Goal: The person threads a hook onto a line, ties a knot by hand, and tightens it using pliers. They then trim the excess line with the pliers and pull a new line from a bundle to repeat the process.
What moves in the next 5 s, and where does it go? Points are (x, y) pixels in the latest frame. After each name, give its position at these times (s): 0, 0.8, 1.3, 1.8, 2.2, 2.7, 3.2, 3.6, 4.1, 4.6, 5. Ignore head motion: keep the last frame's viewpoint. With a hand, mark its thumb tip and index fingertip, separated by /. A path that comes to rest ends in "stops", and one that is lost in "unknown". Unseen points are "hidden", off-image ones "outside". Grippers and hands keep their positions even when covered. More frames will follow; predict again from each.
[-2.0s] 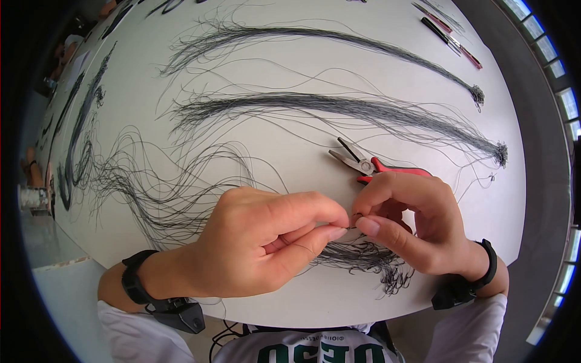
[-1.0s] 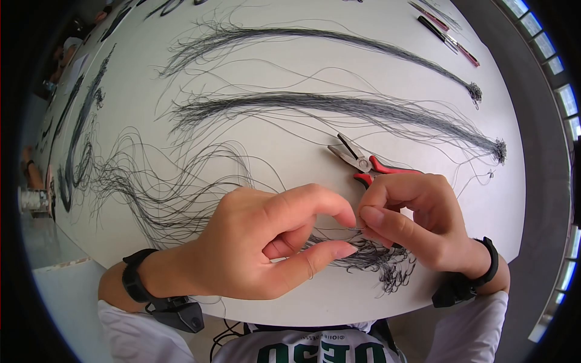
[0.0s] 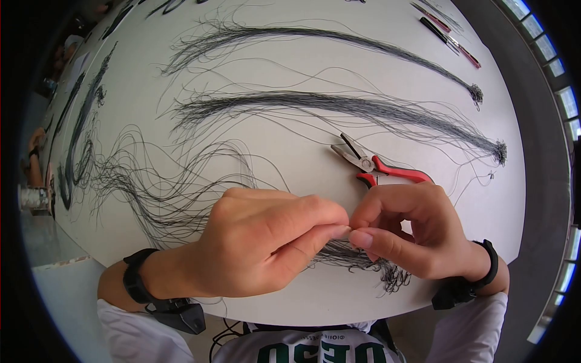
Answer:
fishing hook with thin dark line: (350, 228) (356, 221) (353, 227) (350, 228) (351, 230) (352, 225) (350, 227) (344, 212) (349, 217) stops
left hand: (329, 225)/(336, 221) (323, 220)/(332, 219) (326, 231)/(324, 234) (330, 223)/(311, 250) (328, 233)/(325, 258) (328, 216)/(329, 238) (332, 241)/(323, 259) (324, 223)/(320, 246) (323, 233)/(319, 248) (324, 236)/(322, 243) (325, 241)/(313, 250)
right hand: (356, 237)/(363, 245) (374, 222)/(369, 236) (366, 229)/(367, 241) (366, 230)/(366, 229) (363, 231)/(363, 221) (372, 224)/(366, 215) (373, 223)/(362, 214) (364, 216)/(363, 200) (362, 218)/(368, 209) (366, 231)/(367, 228) (373, 230)/(366, 228)

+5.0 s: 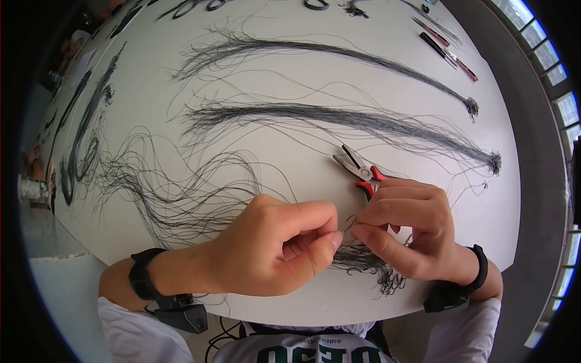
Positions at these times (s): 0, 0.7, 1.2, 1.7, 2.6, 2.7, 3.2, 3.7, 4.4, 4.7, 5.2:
red-and-black-handled pliers: (372, 180) (372, 180) (372, 180) (377, 180) (387, 183) (381, 187) (372, 193) (367, 204) (369, 198) (371, 193) (377, 183)
fishing hook with thin dark line: (350, 223) (351, 221) (345, 227) (326, 189) (305, 165) (307, 167) (311, 177) (313, 176) (316, 176) (322, 172) (329, 158)
left hand: (326, 241)/(315, 250) (334, 233)/(318, 259) (326, 241)/(312, 256) (313, 200)/(307, 228) (292, 171)/(277, 205) (294, 174)/(278, 207) (303, 183)/(290, 221) (306, 185)/(293, 222) (314, 183)/(287, 228) (331, 197)/(286, 246) (330, 215)/(279, 252)
right hand: (370, 232)/(364, 230) (371, 228)/(366, 223) (362, 241)/(358, 237) (372, 207)/(391, 188) (386, 209)/(396, 195) (383, 211)/(394, 197) (360, 217)/(380, 184) (356, 219)/(368, 195) (353, 218)/(368, 193) (360, 214)/(370, 187) (361, 208)/(374, 184)

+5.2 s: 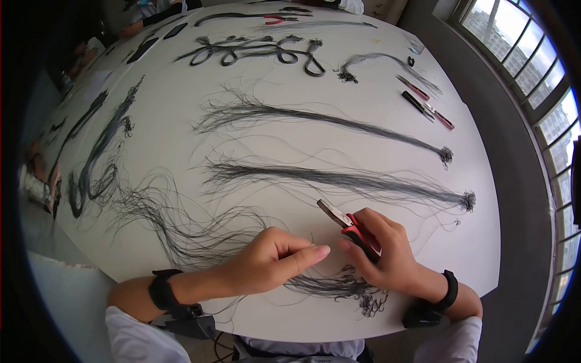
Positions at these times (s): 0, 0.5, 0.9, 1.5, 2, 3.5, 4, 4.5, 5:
red-and-black-handled pliers: (354, 228) (349, 239) (347, 245) (353, 245) (353, 235) (351, 235) (352, 234) (355, 228) (344, 248)
fishing hook with thin dark line: (320, 211) (310, 230) (300, 224) (309, 224) (307, 218) (310, 222) (312, 225) (310, 245) (297, 244)
left hand: (320, 249)/(284, 275) (311, 251)/(283, 268) (301, 242)/(289, 268) (305, 241)/(294, 266) (298, 227)/(300, 237) (308, 231)/(313, 239) (315, 240)/(290, 265) (323, 257)/(280, 280) (311, 256)/(285, 274)
right hand: (343, 246)/(352, 229) (344, 263)/(345, 236) (345, 267)/(342, 243) (351, 259)/(348, 242) (354, 251)/(353, 232) (346, 249)/(353, 227) (346, 249)/(354, 229) (351, 245)/(355, 222) (349, 266)/(340, 253)

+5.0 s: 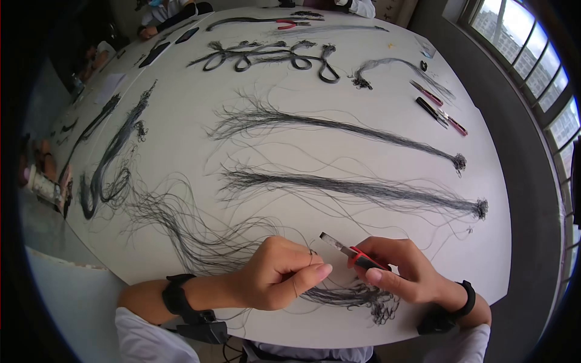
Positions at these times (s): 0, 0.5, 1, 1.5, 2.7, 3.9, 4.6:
red-and-black-handled pliers: (359, 258) (354, 265) (351, 267) (360, 270) (363, 260) (367, 246) (376, 244)
fishing hook with thin dark line: (312, 253) (316, 258) (316, 258) (324, 260) (327, 248) (329, 243) (334, 240)
left hand: (326, 266)/(299, 283) (324, 277)/(308, 287) (322, 274)/(313, 285) (331, 279)/(302, 291) (338, 271)/(301, 277) (336, 271)/(302, 283) (336, 274)/(309, 282)
right hand: (363, 276)/(354, 262) (362, 281)/(348, 272) (362, 287)/(347, 273) (360, 283)/(355, 277) (360, 275)/(362, 256) (366, 255)/(369, 238) (369, 252)/(371, 237)

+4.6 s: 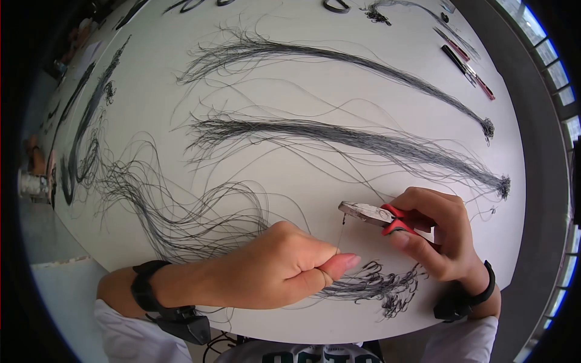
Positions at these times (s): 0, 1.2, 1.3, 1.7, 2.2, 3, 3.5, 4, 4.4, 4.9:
red-and-black-handled pliers: (395, 221) (420, 200) (417, 199) (404, 179) stops
fishing hook with thin dark line: (344, 219) (363, 211) (363, 211) (363, 211) (361, 235) (356, 271) (369, 264) (366, 268) (368, 268) (363, 252)
left hand: (345, 271)/(307, 280) (334, 225)/(348, 228) (337, 232)/(351, 228) (328, 226)/(345, 221) (341, 246)/(357, 243) (322, 214)/(345, 207) (325, 222)/(347, 219) (353, 268)/(376, 245) (353, 269)/(363, 259) (347, 257)/(355, 249)
right hand: (392, 242)/(395, 219) (420, 230)/(417, 208) (418, 228)/(416, 207) (407, 204)/(421, 173) (377, 233)/(378, 213) (372, 267)/(363, 266) (380, 262)/(375, 221) (374, 272)/(359, 196) (381, 273)/(355, 196) (385, 264)/(356, 189)

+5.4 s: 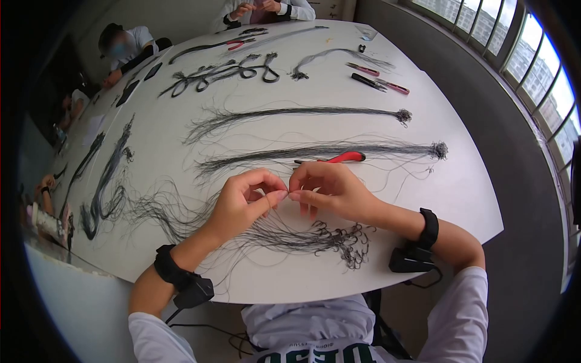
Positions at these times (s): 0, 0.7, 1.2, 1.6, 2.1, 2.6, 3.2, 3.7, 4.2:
fishing hook with thin dark line: (289, 193) (290, 195) (290, 195) (293, 198) (288, 196) (292, 193) (293, 197) (293, 193) (355, 146)
left hand: (281, 195)/(282, 193) (282, 196)/(283, 193) (283, 199)/(284, 194) (285, 200)/(285, 196) (284, 196)/(282, 193) (284, 196)/(283, 193) (284, 202)/(286, 198) (276, 185)/(280, 185) (277, 158)/(292, 186)
right hand: (296, 197)/(295, 193) (305, 198)/(297, 194) (307, 199)/(297, 194) (304, 197)/(300, 195) (302, 203)/(295, 204) (302, 198)/(298, 202) (306, 201)/(300, 200) (310, 198)/(307, 196) (366, 142)/(365, 146)

